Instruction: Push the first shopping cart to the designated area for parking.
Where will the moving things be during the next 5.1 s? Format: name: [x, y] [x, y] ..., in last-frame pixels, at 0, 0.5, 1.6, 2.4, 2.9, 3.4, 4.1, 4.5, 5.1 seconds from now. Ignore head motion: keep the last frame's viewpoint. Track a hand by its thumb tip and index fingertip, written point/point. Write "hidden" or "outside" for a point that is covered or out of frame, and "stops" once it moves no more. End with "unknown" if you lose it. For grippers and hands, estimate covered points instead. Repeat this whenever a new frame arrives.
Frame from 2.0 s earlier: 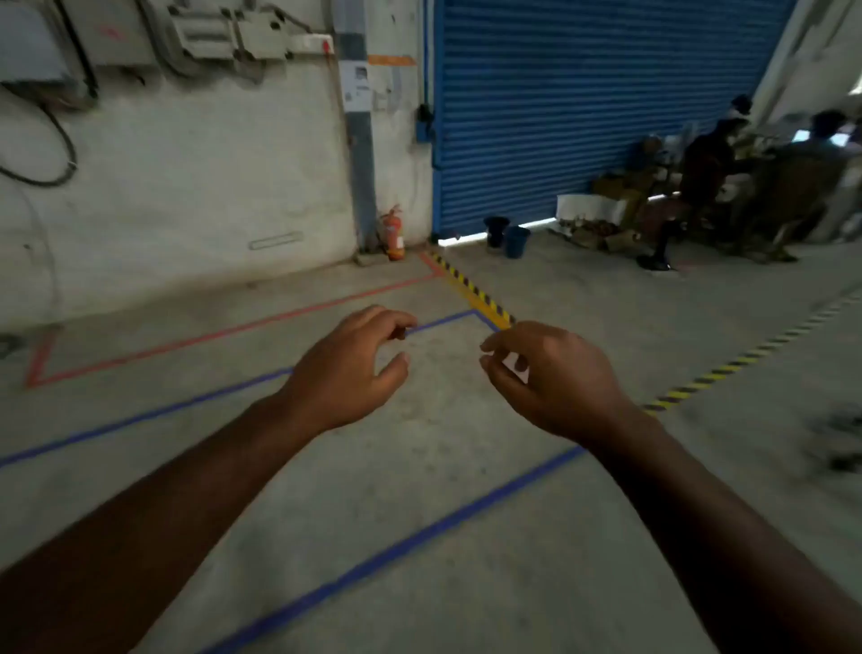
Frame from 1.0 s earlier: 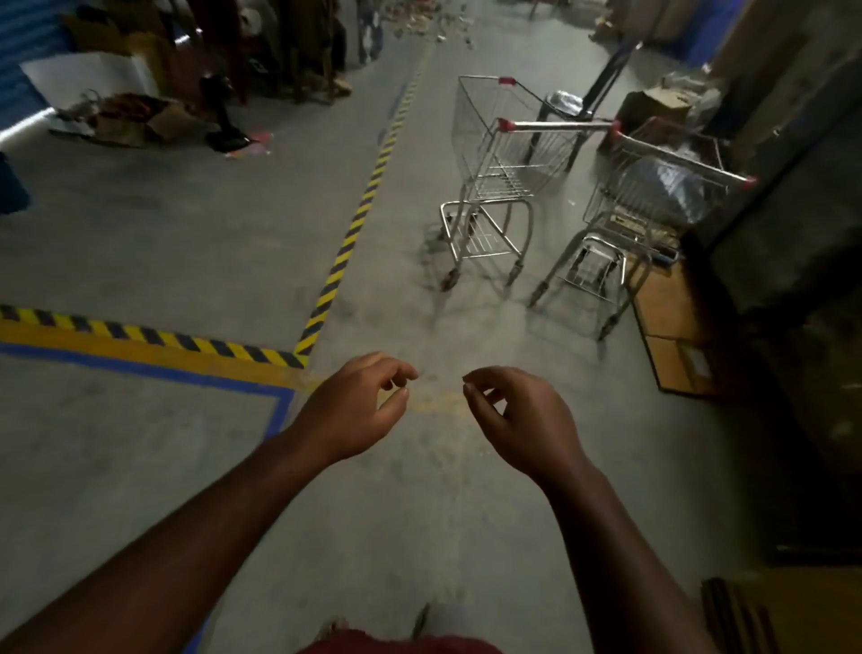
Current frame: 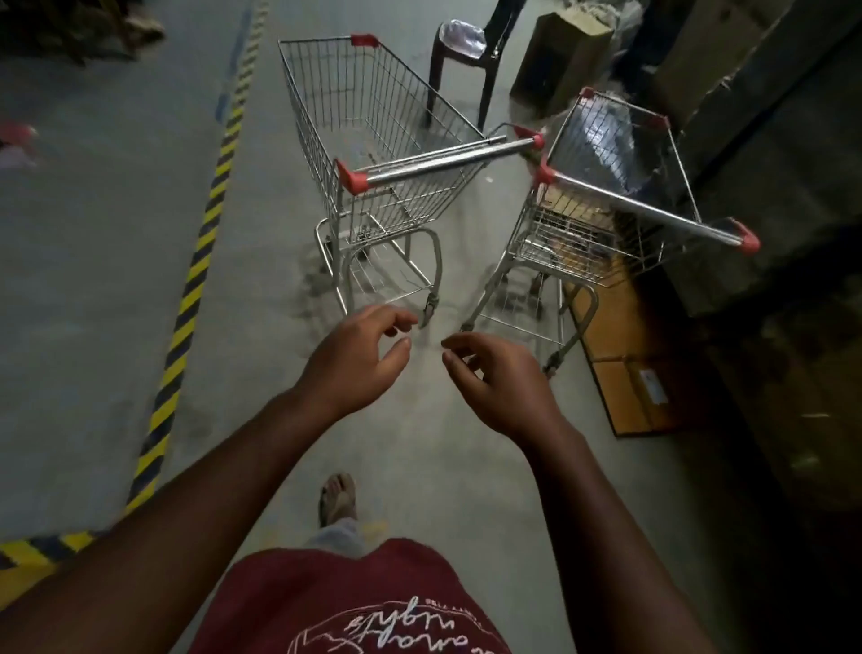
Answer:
metal shopping cart with red corners: [391, 169] [391, 169] [347, 203] [160, 331] [54, 579] outside outside outside outside
left hand: [406, 343]/[415, 325] [425, 175]/[429, 164] [382, 201]/[343, 224] [255, 374]/[236, 445] outside outside outside outside unknown
right hand: [447, 354]/[444, 343] [450, 177]/[453, 167] [394, 204]/[406, 204] [313, 330]/[313, 319] [326, 569]/[314, 549] outside outside outside outside

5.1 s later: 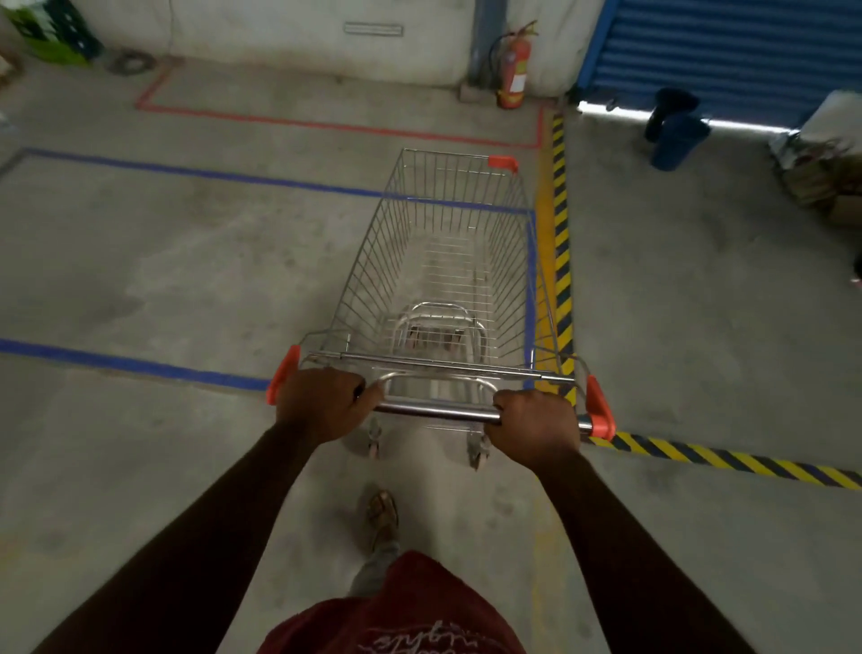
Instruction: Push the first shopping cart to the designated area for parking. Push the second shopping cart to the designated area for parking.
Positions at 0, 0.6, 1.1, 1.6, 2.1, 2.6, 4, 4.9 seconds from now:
metal shopping cart with red corners: [444, 290] [469, 251] [476, 236] [475, 240] [474, 243] [477, 241] [464, 314] [464, 314]
left hand: [381, 381]/[341, 405] [433, 294]/[407, 290] [460, 260]/[420, 270] [460, 270]/[418, 274] [457, 276]/[417, 280] [448, 270]/[409, 270] [577, 587]/[589, 577] unknown
right hand: [495, 429]/[511, 421] [540, 321]/[535, 310] [522, 283]/[542, 275] [522, 286]/[543, 286] [523, 295]/[543, 291] [514, 294]/[535, 291] outside/[676, 651] unknown

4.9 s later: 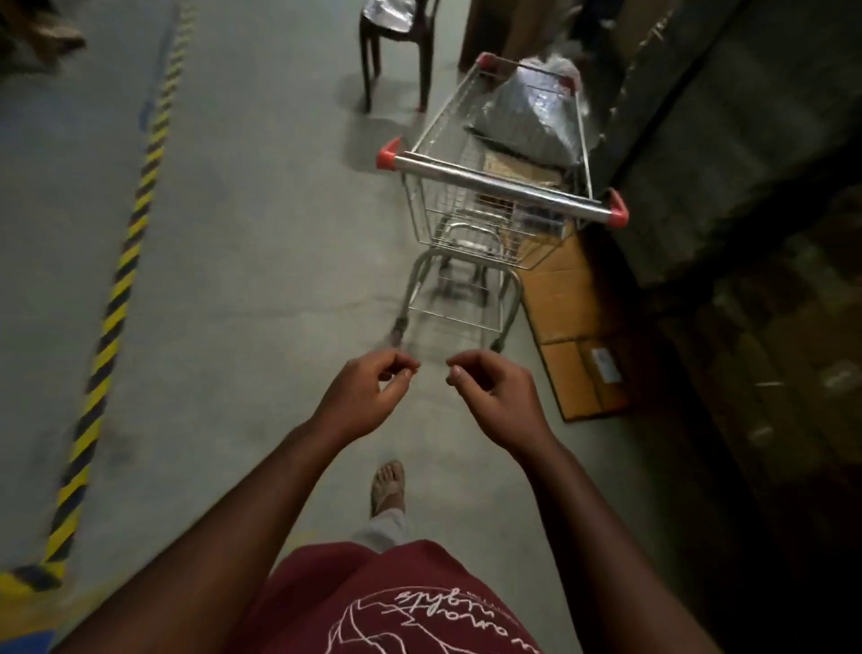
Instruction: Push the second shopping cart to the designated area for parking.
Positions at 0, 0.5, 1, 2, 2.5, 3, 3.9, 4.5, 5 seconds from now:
metal shopping cart with red corners: [492, 189] [492, 189] [491, 178] [423, 294] [400, 447] outside hidden hidden hidden
left hand: [410, 373]/[418, 367] [471, 196]/[463, 175] [512, 191]/[459, 201] [535, 423]/[461, 439] [613, 629]/[552, 632] outside unknown
right hand: [455, 370]/[449, 364] [525, 215]/[533, 197] [534, 212]/[547, 209] [558, 400]/[569, 382] [633, 566]/[607, 513] outside unknown

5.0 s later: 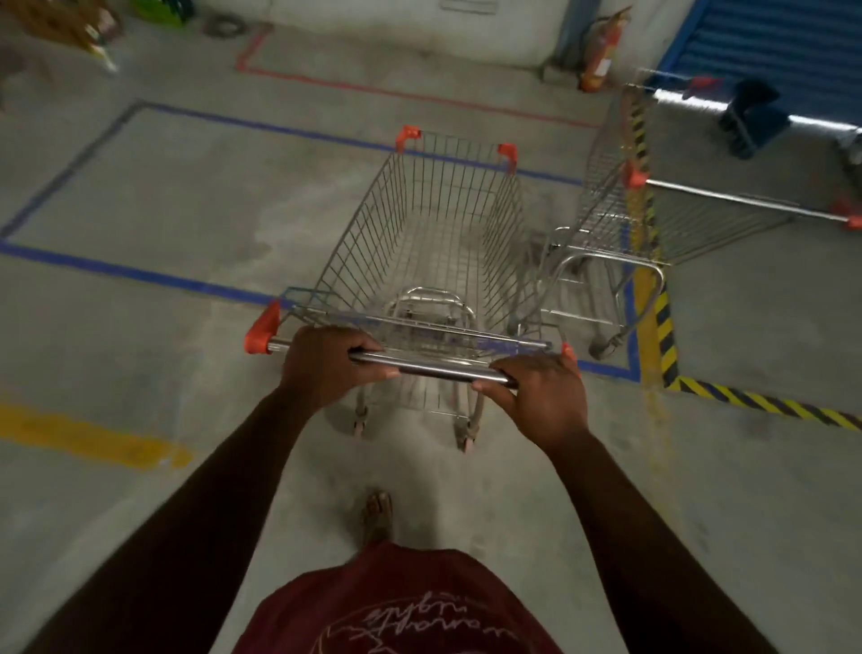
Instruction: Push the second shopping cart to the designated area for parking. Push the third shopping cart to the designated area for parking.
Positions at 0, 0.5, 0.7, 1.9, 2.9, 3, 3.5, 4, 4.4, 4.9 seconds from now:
metal shopping cart with red corners: [431, 270] [466, 164] [485, 128] [498, 78] [523, 92] [522, 86] [472, 233] [472, 233] [472, 233] hidden
left hand: [398, 370]/[378, 350] [433, 234]/[412, 226] [449, 181]/[430, 183] [483, 146]/[465, 141] [496, 145]/[487, 134] [484, 141]/[478, 132] [364, 154]/[361, 150] [146, 193]/[145, 185] outside/[2, 180] outside
right hand: [478, 377]/[498, 372] [498, 244]/[512, 246] [507, 197]/[517, 204] [537, 147]/[548, 152] [553, 150]/[563, 149] [544, 141]/[547, 140] [412, 139]/[407, 144] [163, 166]/[160, 170] [28, 152]/[25, 157] outside

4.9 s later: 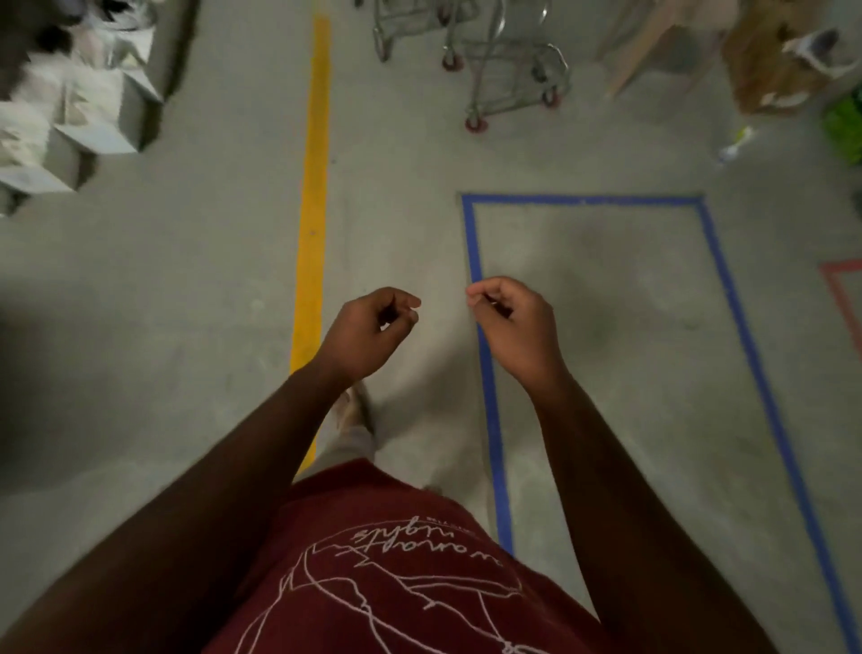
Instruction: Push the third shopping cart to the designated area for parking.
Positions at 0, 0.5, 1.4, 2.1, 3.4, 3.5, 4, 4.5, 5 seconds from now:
metal shopping cart with white handle sticker: [515, 61] [515, 61] [515, 61] [515, 61] outside outside outside outside outside
left hand: [411, 313]/[416, 311] [360, 58]/[366, 55] outside outside outside outside outside outside outside
right hand: [475, 298]/[467, 294] [408, 39]/[400, 29] outside outside outside outside outside outside outside/[361, 13]

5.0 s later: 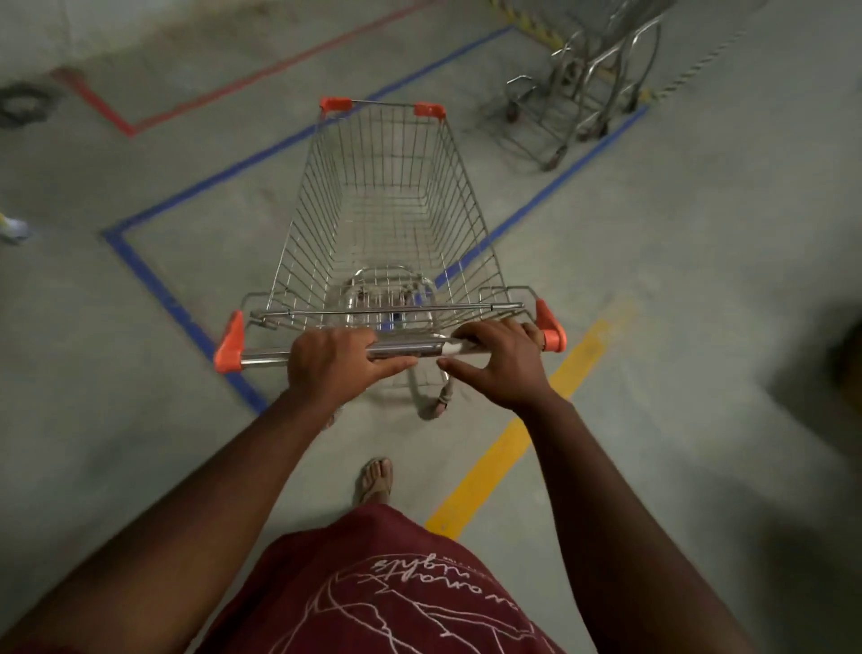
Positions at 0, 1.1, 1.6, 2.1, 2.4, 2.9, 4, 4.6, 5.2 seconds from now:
metal shopping cart with white handle sticker: [384, 249] [557, 51] outside outside outside outside outside outside outside
left hand: [414, 361]/[361, 352] [582, 117]/[552, 124] [585, 41]/[558, 50] outside/[575, 10] outside outside outside outside outside
right hand: [442, 359]/[458, 336] [599, 108]/[598, 106] [603, 29]/[599, 34] outside outside outside outside stops

